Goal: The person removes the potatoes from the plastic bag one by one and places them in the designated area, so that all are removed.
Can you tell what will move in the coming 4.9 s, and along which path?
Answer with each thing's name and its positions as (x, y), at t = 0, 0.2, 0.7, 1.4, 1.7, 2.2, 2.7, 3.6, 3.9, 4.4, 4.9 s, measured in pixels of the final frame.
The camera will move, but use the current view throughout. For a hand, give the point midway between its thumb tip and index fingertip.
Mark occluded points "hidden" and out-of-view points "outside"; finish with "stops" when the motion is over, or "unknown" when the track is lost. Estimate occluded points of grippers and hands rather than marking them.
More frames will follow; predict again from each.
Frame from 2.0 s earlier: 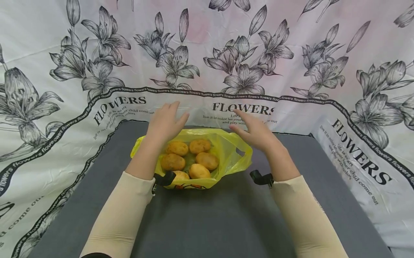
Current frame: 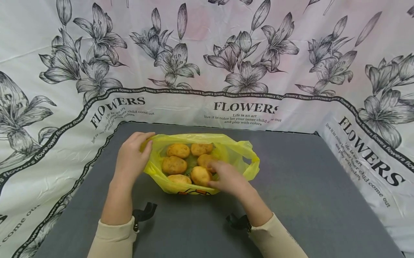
pale yellow potato: (201, 176) (200, 176) (200, 176) (205, 172) (209, 167) (220, 159) (235, 152) (268, 140) (272, 139) (271, 141) (269, 144)
right hand: (210, 177) (210, 180) (210, 178) (213, 171) (217, 165) (228, 155) (246, 147) (282, 134) (285, 134) (283, 136) (280, 138)

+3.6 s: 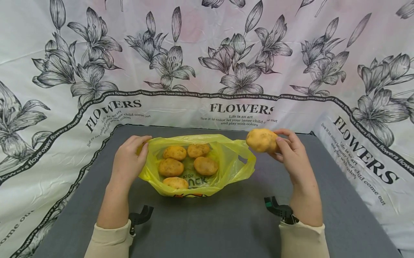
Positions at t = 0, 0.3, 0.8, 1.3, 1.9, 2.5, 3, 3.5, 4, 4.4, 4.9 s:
pale yellow potato: (263, 140) (267, 139) (266, 141) (264, 144) (260, 149) (255, 154) (252, 157) stops
right hand: (277, 134) (280, 134) (278, 136) (275, 138) (271, 143) (267, 149) (264, 153) (260, 155) (262, 157) (265, 149) (261, 138)

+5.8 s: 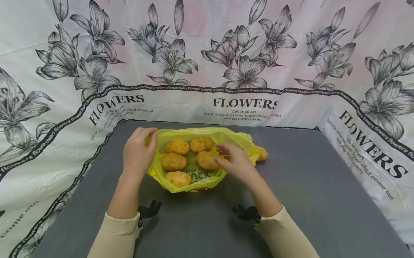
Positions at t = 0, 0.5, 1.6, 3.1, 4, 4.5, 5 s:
brownish yellow potato: (208, 161) (208, 161) (207, 160) (234, 145) (255, 140) (267, 139) (276, 139)
right hand: (218, 152) (216, 156) (215, 159) (245, 143) (266, 138) (278, 137) (286, 137)

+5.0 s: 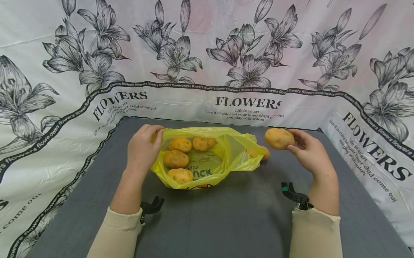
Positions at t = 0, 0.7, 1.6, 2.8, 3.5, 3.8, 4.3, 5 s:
brownish yellow potato: (279, 138) (284, 144) (283, 154) stops
right hand: (290, 137) (294, 142) (294, 153) (292, 154) (292, 153) (293, 151) (290, 143) (270, 138)

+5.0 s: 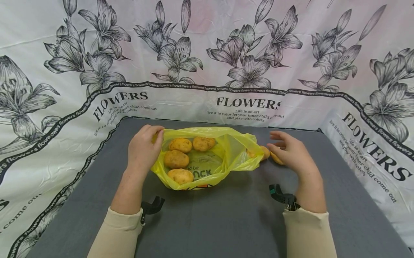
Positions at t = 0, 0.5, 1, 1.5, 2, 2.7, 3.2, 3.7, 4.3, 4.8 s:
pale yellow potato: (180, 176) (180, 176) (180, 176) (180, 176) (180, 176) (180, 176) (181, 177) (182, 178) (189, 178) (199, 165)
right hand: (270, 138) (255, 140) (241, 144) (226, 149) (215, 156) (197, 173) (191, 177) (192, 182) (199, 177) (210, 165)

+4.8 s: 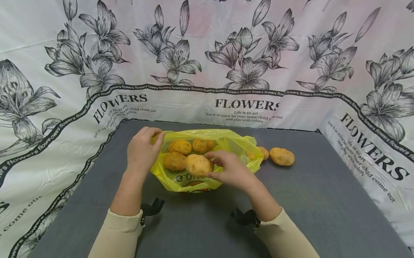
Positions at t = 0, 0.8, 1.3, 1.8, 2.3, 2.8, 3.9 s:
pale yellow potato: (199, 166) (218, 152) (240, 143) (259, 138) (267, 141) (261, 156) (259, 171)
left hand: (167, 133) (164, 132) (164, 132) (162, 132) (151, 130) stops
right hand: (209, 166) (230, 154) (252, 146) (270, 141) (278, 143) (271, 157) (267, 170)

